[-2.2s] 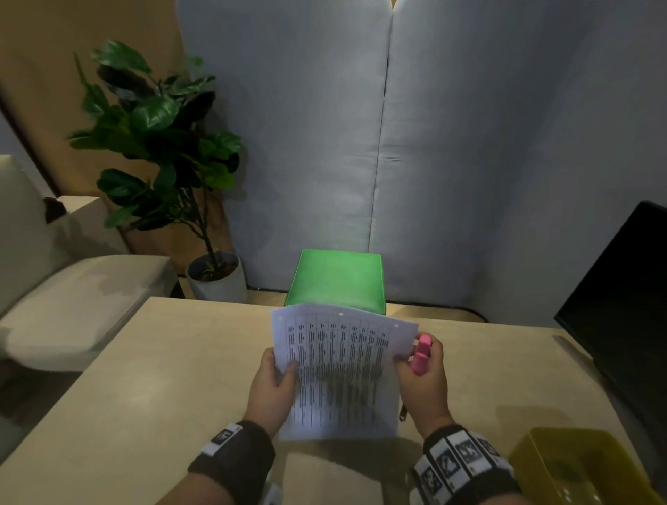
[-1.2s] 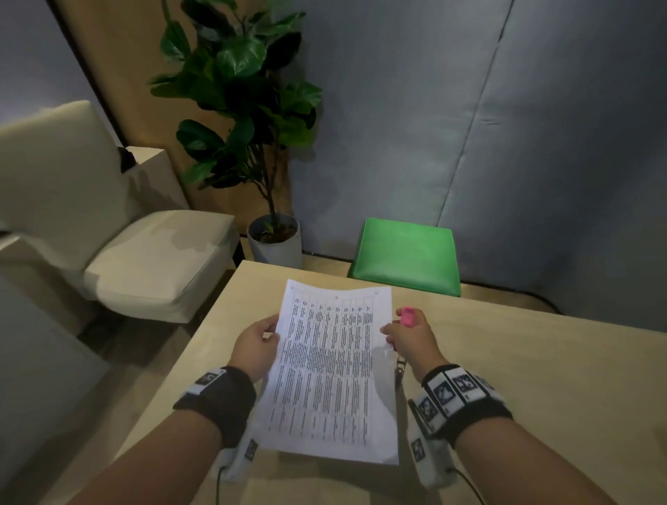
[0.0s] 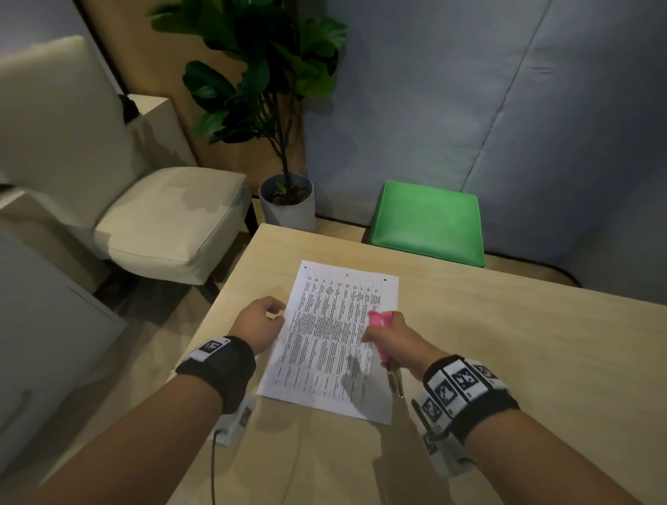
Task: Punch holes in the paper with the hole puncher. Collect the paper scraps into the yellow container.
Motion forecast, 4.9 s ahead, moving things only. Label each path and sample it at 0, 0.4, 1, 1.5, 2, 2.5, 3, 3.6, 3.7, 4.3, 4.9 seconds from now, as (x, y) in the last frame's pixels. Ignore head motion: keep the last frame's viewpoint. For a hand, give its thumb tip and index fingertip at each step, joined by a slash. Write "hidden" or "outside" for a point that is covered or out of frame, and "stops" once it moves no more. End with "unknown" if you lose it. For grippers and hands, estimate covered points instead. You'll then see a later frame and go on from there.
pink-handled hole puncher: (384, 335) (305, 452) (284, 500) (324, 479) stops
left hand: (281, 316)/(283, 308) (275, 357)/(279, 352) (249, 427)/(259, 415) (256, 432)/(260, 415) (459, 411)/(462, 392) (554, 476)/(556, 452) (540, 481)/(560, 451) (550, 456)/(541, 456) (546, 451)/(535, 446) (566, 434)/(558, 432) (554, 429)/(547, 432)
right hand: (358, 337)/(378, 315) (284, 465)/(302, 427) outside/(285, 452) (350, 456)/(349, 411) (570, 439)/(548, 416) (620, 489)/(589, 463) (607, 486)/(580, 468) (586, 462)/(577, 459) (586, 457)/(576, 456) (590, 462)/(579, 454) (590, 462)/(581, 459)

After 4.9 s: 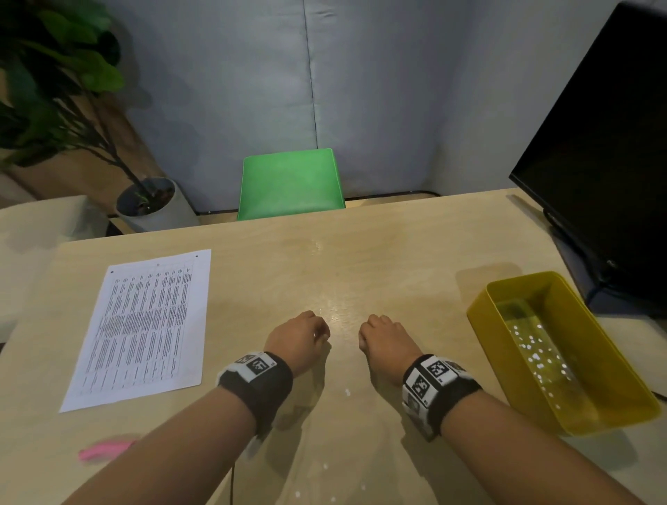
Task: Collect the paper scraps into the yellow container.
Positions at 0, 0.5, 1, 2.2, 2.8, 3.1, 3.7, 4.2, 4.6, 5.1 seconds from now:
yellow plastic container: (557, 351) (557, 351) (574, 335) (456, 321) (449, 327) stops
left hand: (328, 329)/(329, 333) (432, 292)/(434, 296) (503, 312)/(511, 317) (375, 299)/(382, 282) (326, 377)/(336, 369) (333, 396)/(346, 387) (345, 396)/(346, 393) (347, 382)/(341, 377) (398, 302)/(391, 304) (432, 309)/(433, 309)
right hand: (368, 342)/(362, 343) (483, 284)/(476, 290) (500, 350)/(490, 334) (389, 323)/(391, 303) (374, 361)/(358, 333) (376, 365)/(363, 341) (368, 376)/(368, 374) (377, 364)/(371, 367) (427, 313)/(426, 319) (462, 321)/(456, 316)

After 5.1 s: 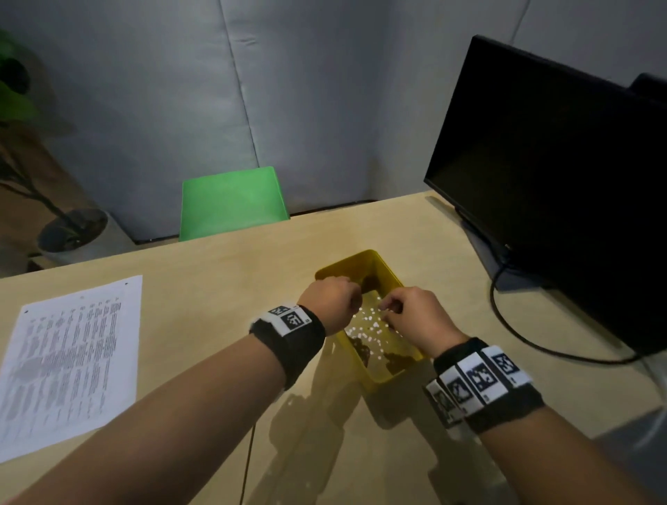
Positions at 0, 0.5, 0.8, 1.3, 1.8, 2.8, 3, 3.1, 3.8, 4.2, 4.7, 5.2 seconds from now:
left hand: (357, 303)/(359, 304) (353, 302)/(356, 304) (355, 307)/(353, 305) (336, 310)/(341, 286) (264, 395)/(262, 372) (267, 436)/(251, 384) (260, 404)/(259, 389) (257, 399)/(257, 395) (252, 380)/(256, 381) (253, 381)/(256, 382) (252, 368)/(255, 371) (254, 371)/(257, 373)
right hand: (383, 310)/(379, 306) (387, 319)/(382, 316) (381, 312)/(376, 309) (349, 309)/(344, 299) (302, 408)/(283, 399) (287, 389)/(280, 387) (284, 387)/(283, 387) (284, 385)/(282, 387) (286, 372)/(284, 372) (287, 374)/(285, 377) (302, 365)/(295, 373) (291, 377)/(290, 379)

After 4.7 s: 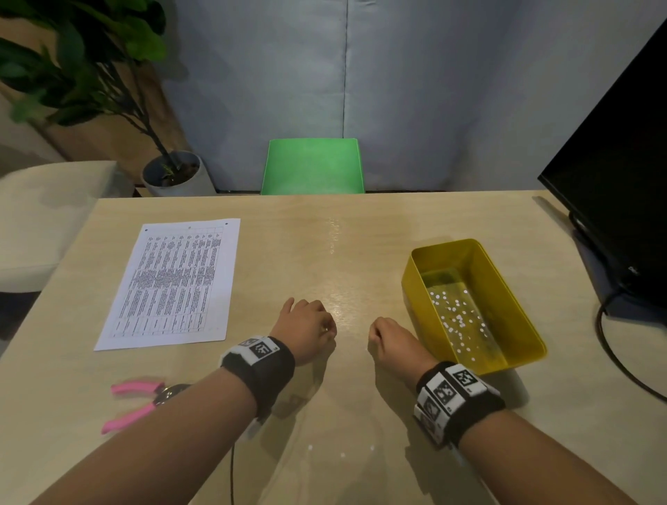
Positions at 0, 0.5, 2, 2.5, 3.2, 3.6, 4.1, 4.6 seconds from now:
left hand: (335, 326)/(335, 331) (336, 330)/(335, 333) (362, 307)/(362, 308) (443, 285)/(447, 284) (372, 316)/(384, 320) (363, 354)/(369, 353) (336, 360)/(337, 365) (346, 342)/(342, 340)
right hand: (380, 337)/(373, 342) (367, 345)/(364, 347) (375, 315)/(377, 321) (467, 299)/(464, 301) (430, 297)/(429, 295) (408, 296)/(405, 289) (433, 302)/(415, 289) (427, 306)/(412, 295)

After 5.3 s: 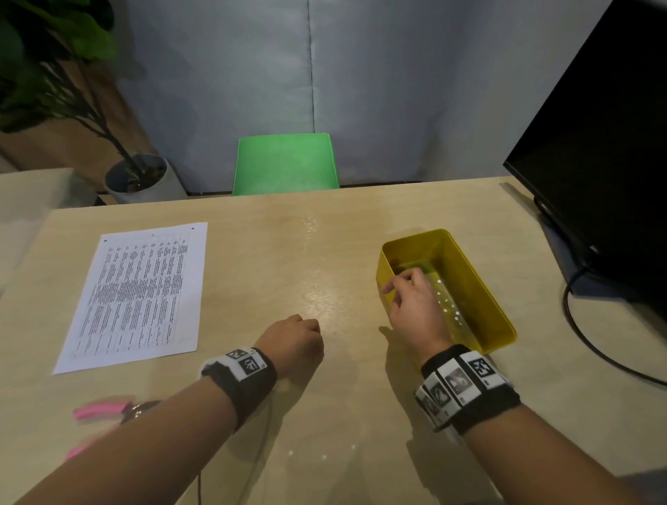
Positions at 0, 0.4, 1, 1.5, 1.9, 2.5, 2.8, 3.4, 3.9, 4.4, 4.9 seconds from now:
yellow plastic container: (447, 293) (447, 292) (448, 293) (447, 292) (442, 296) (442, 296) (442, 296) (442, 296) (428, 297) (429, 300) (369, 291)
left hand: (320, 349)/(321, 349) (320, 349)/(315, 348) (322, 357)/(322, 352) (317, 346)/(312, 348) (303, 330)/(302, 330) (290, 329)/(294, 326) (289, 330)/(295, 328) (293, 331)/(297, 330) (355, 287)/(362, 275) (404, 300)/(406, 294) (347, 308)/(349, 297)
right hand: (400, 298)/(384, 289) (399, 298)/(385, 290) (397, 297)/(384, 289) (393, 296)/(384, 285) (328, 346)/(315, 333) (318, 358)/(308, 345) (311, 346)/(310, 343) (330, 330)/(324, 336) (427, 257)/(419, 261) (450, 287)/(441, 286) (403, 283)/(399, 281)

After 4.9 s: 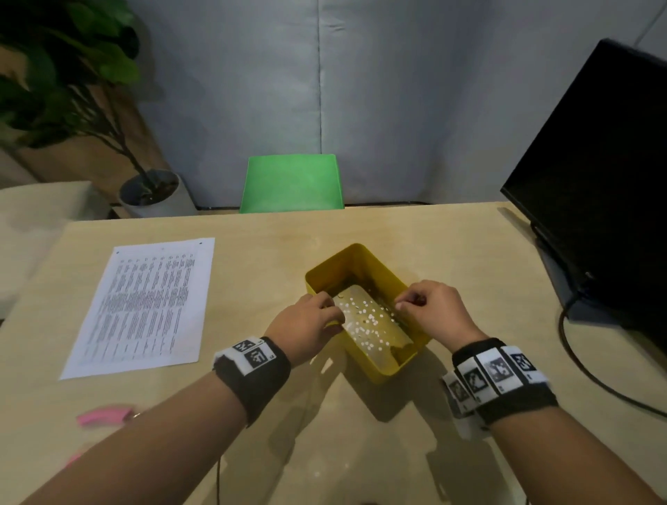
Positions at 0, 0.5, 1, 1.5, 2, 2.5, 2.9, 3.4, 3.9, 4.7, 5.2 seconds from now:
yellow plastic container: (367, 309) (356, 311) (343, 323) (335, 327) (339, 319) (339, 319) (339, 318) (340, 317) (340, 317) (341, 315) (342, 311)
left hand: (344, 325)/(347, 315) (327, 326)/(333, 310) (306, 334)/(311, 328) (297, 341)/(302, 333) (302, 331)/(306, 322) (303, 330)/(308, 322) (303, 329)/(308, 321) (303, 329)/(309, 321) (304, 330)/(310, 322) (307, 327)/(312, 319) (309, 323)/(314, 316)
right hand: (399, 303)/(395, 301) (353, 337)/(352, 334) (333, 458)/(331, 443) (338, 454)/(334, 433) (340, 436)/(335, 434) (352, 426)/(347, 429) (342, 439)/(341, 427) (344, 433)/(341, 430) (356, 421)/(359, 423) (340, 436)/(353, 422) (342, 403)/(339, 404)

